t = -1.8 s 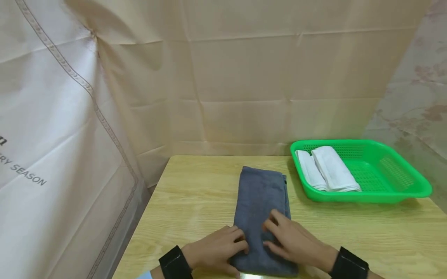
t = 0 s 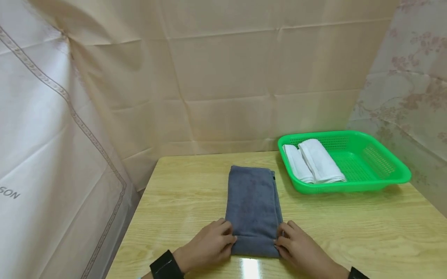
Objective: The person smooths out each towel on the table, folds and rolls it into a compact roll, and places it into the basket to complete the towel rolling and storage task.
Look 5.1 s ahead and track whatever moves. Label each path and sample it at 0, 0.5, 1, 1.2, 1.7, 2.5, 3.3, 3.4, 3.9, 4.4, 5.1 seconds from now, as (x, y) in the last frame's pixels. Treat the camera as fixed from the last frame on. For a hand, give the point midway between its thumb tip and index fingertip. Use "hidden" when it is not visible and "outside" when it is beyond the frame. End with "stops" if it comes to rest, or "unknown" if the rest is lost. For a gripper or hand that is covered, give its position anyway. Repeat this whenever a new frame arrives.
left hand: (237, 245) (237, 243) (238, 234) (239, 234) (238, 234) (235, 222) (233, 225) (234, 223) (233, 215) (232, 220) (233, 216)
right hand: (274, 250) (271, 244) (273, 232) (273, 233) (272, 237) (270, 223) (270, 227) (269, 224) (269, 215) (267, 223) (266, 215)

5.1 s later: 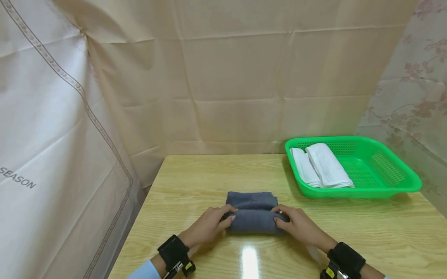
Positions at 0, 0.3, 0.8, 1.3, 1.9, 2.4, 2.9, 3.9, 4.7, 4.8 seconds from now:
dark gray towel: (254, 215) (253, 213) (253, 214) (253, 221) (251, 220) (252, 220) (252, 221) (249, 215) (244, 212) (243, 212)
right hand: (271, 217) (272, 215) (271, 223) (270, 217) (267, 225) (268, 218) (265, 217) (252, 217) (252, 210) (252, 210)

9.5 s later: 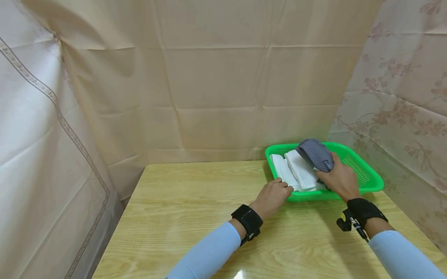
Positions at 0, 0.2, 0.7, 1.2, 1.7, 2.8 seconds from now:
dark gray towel: (316, 156) (319, 156) (327, 157) (330, 157) (329, 160) hidden
right hand: (325, 162) (328, 162) (335, 163) stops

